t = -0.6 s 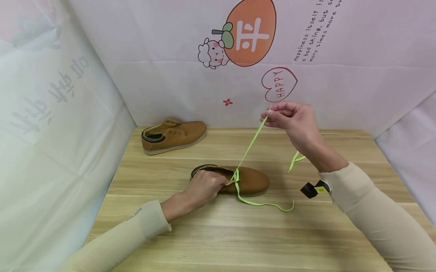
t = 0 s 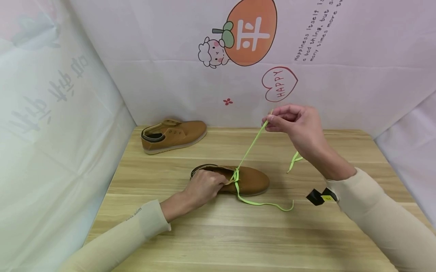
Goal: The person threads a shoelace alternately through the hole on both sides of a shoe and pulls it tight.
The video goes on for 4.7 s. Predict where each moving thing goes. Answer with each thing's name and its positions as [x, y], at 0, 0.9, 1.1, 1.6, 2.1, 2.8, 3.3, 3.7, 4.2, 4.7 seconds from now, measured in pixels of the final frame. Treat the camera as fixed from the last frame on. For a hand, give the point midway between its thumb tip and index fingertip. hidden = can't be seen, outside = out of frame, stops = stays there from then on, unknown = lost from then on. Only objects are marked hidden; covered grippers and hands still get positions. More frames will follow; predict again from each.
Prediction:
left hand: [230, 183] [231, 182] [231, 182] [230, 181] [230, 181] [231, 181] [229, 172] [229, 164] [230, 165] [232, 167]
right hand: [272, 118] [259, 181] [251, 198] [236, 227] [230, 237] [232, 233] [254, 212] [284, 196] [296, 204] [295, 202]

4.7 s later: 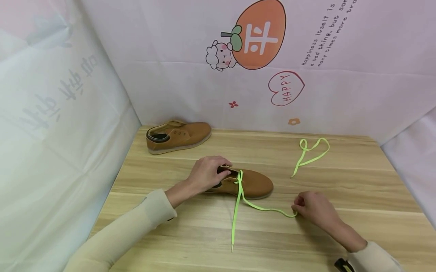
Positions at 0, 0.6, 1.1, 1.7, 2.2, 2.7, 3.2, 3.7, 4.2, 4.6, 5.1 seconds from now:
right hand: [299, 208] [296, 200] [293, 193] [281, 170] [264, 160] [251, 164] [245, 167] [241, 169] stops

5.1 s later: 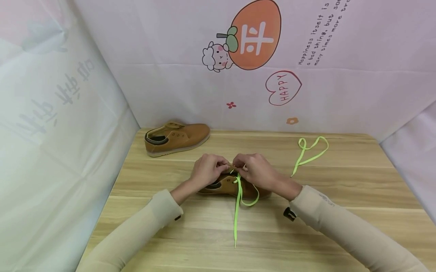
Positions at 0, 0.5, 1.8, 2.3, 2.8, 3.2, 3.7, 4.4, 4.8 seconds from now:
right hand: [238, 168] [236, 170] [238, 168] [243, 162] [250, 148] [251, 138] [253, 132] [247, 137] [246, 139]

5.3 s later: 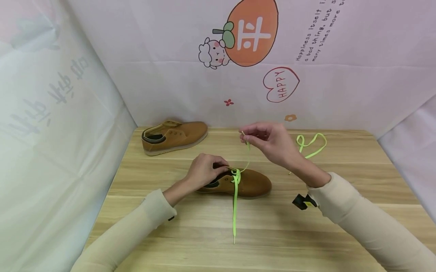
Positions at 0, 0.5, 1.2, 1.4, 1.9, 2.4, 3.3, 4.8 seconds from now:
neon green shoelace: [236, 180] [237, 179] [237, 180] [237, 179] [238, 180] [238, 184] [239, 189] [239, 191]
left hand: [233, 168] [227, 166] [226, 183] [226, 183] [226, 185] [226, 185] [227, 186] [227, 182]
right hand: [246, 137] [247, 150] [242, 162] [240, 166] [238, 170] [235, 176] stops

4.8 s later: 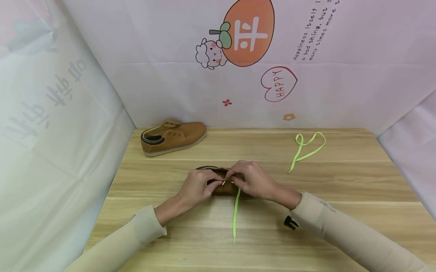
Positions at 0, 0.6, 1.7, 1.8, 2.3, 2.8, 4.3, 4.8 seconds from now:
neon green shoelace: [238, 191] [237, 187] [237, 197] [237, 197] [236, 186] [234, 179] stops
right hand: [233, 178] [229, 183] [228, 182] [228, 182] [233, 184] [228, 206] [220, 235] [222, 232]

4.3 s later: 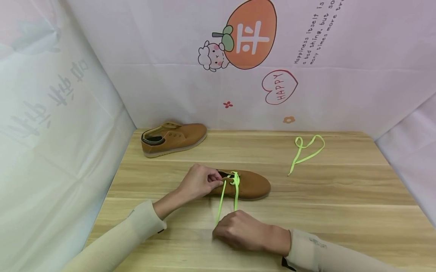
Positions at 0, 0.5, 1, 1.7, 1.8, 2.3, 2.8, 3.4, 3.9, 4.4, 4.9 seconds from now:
left hand: [226, 184] [226, 184] [227, 183] [225, 171] [226, 170] [228, 172] [230, 172] [230, 170] stops
right hand: [220, 237] [222, 234] [230, 236] [235, 233] [236, 234] [236, 230] [233, 226] [231, 218] [235, 195] [241, 177] [238, 175]

